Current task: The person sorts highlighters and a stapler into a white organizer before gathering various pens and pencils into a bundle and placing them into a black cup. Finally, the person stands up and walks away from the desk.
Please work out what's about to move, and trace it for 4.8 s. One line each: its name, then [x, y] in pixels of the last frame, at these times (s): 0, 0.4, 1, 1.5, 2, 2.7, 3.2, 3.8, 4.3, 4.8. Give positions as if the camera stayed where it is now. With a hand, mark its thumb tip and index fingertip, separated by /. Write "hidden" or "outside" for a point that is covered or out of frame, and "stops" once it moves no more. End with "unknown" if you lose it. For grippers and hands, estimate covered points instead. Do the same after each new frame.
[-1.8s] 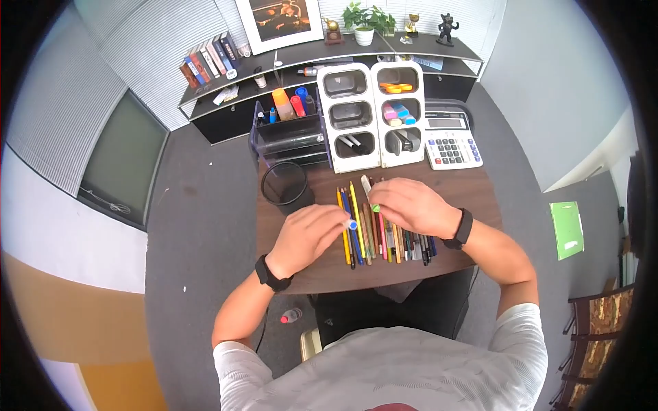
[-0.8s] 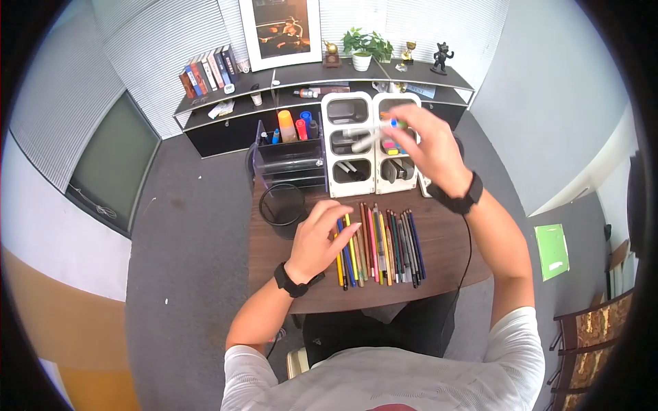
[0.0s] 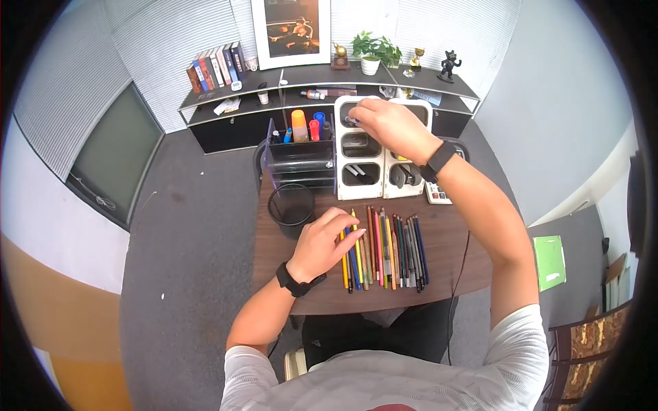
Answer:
bunch of gray pens with clear caps: [407, 255] [407, 255] [407, 255] [407, 255] [407, 255] [407, 255] [416, 247] [414, 237] [399, 246] [393, 245]
left hand: [359, 232]/[355, 221] [355, 233]/[352, 223] [356, 237]/[354, 225] [355, 237]/[353, 224] [348, 251]/[356, 241] [381, 266]/[391, 260] [382, 264]/[389, 259] [393, 255]/[406, 241] [393, 253]/[391, 238] [386, 252]/[383, 238]
right hand: [365, 126]/[355, 116] [363, 129]/[353, 115] [356, 123]/[350, 113] [371, 144]/[361, 125] [428, 241]/[423, 233] [425, 281]/[417, 271] [418, 281]/[415, 275] [423, 258]/[420, 246] [403, 253]/[401, 236] [395, 254]/[392, 236]

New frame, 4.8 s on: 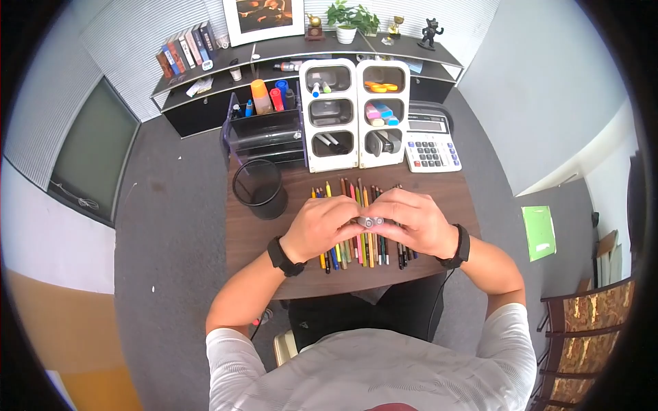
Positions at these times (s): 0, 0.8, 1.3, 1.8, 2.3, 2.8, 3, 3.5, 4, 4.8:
bunch of gray pens with clear caps: [369, 221] [363, 122] [331, 113] stops
bunch of gray and navy pencils: [404, 254] [404, 254] [404, 254] [404, 254] [404, 254] [404, 254] [404, 254] [405, 216] [405, 212] [418, 182]
left hand: [362, 229]/[358, 213] [370, 235]/[367, 211] [367, 235]/[365, 217] [357, 219]/[358, 211] [358, 222]/[358, 214] [341, 235]/[323, 235] [335, 232]/[322, 230] [316, 231]/[322, 223] [316, 232]/[332, 220] [326, 233]/[338, 218]
right hand: [372, 232]/[366, 211] [378, 126]/[377, 109] [333, 118]/[329, 105] [408, 184]/[401, 174] [419, 245]/[410, 231] [413, 245]/[404, 231] [413, 244]/[403, 232] [411, 245]/[397, 233] [405, 231]/[400, 216] [412, 192]/[417, 197]

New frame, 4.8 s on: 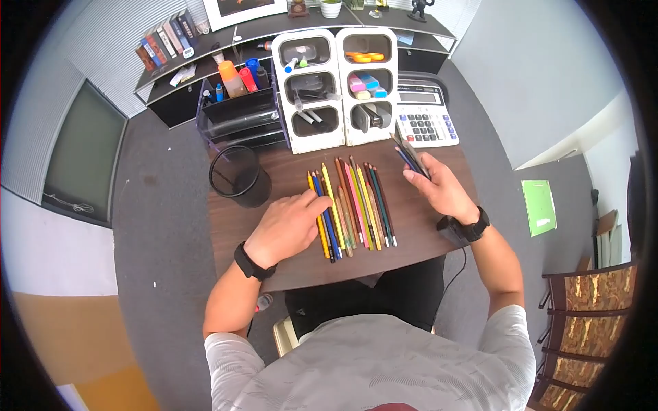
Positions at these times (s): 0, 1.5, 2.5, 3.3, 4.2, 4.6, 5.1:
bunch of gray and navy pencils: [413, 160] [226, 173] [218, 177] stops
bunch of dark green and brown pencils: [381, 204] [381, 204] [381, 204] [387, 185] [413, 154] [406, 171] [370, 157]
left hand: [315, 219]/[326, 203] [330, 219]/[321, 214] [324, 216]/[320, 202] [325, 218]/[323, 204] [326, 217]/[325, 202] [327, 215]/[325, 202] [347, 230]/[336, 201]
right hand: [406, 171]/[413, 175] [218, 195]/[235, 175] [397, 210]/[396, 191] [397, 205]/[395, 173] [396, 165]/[399, 173] [382, 175]/[392, 191] [342, 165]/[332, 185]

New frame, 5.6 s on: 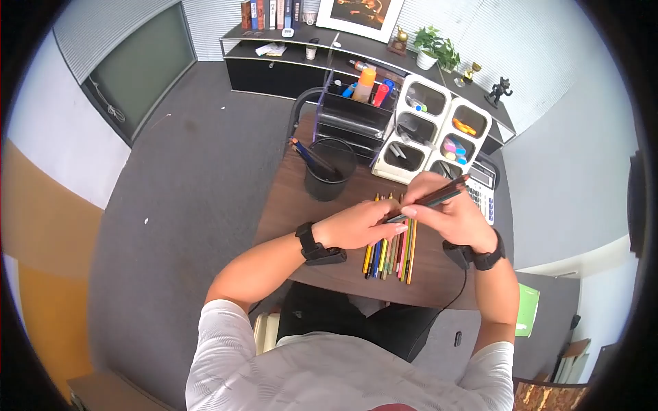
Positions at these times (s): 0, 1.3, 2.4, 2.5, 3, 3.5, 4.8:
bunch of dark green and brown pencils: [432, 198] [319, 171] stops
bunch of pink and yellow pencils: [405, 255] [405, 255] [425, 207] [451, 209] [452, 225] [424, 196] [318, 164]
left hand: [402, 228]/[398, 219] [379, 219]/[371, 210] [385, 244]/[393, 230] [386, 241]/[394, 227] [393, 241]/[398, 227] [390, 232]/[395, 217] [378, 224]/[372, 213]
right hand: [408, 210]/[410, 206] [422, 235]/[425, 223] [426, 227]/[431, 225] [438, 217]/[441, 216] [433, 216]/[430, 235] [393, 202]/[395, 203] [410, 215]/[415, 203]

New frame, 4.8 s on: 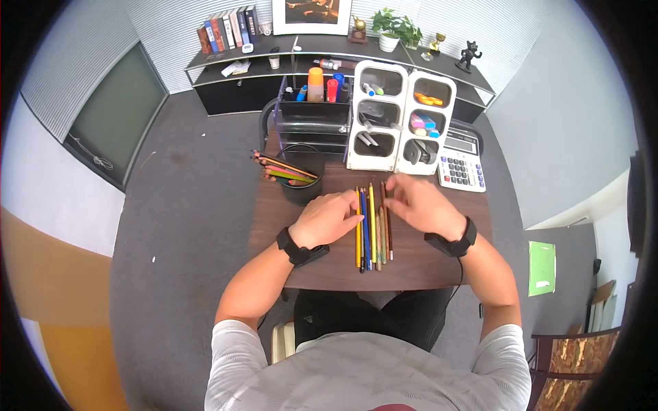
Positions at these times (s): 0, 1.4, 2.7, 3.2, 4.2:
bunch of brown pencils: [383, 228] [402, 185] [284, 160] stops
bunch of yellow and blue pencils: [365, 229] [365, 229] [365, 229] [366, 229] [398, 185]
left hand: [360, 217]/[352, 208] [387, 242]/[386, 221] [364, 215]/[353, 211] [348, 211]/[348, 200] [326, 234]/[311, 226]
right hand: [390, 202]/[393, 189] [383, 202]/[389, 180] [311, 163]/[311, 144] [360, 223]/[379, 209] [382, 181]/[380, 181]

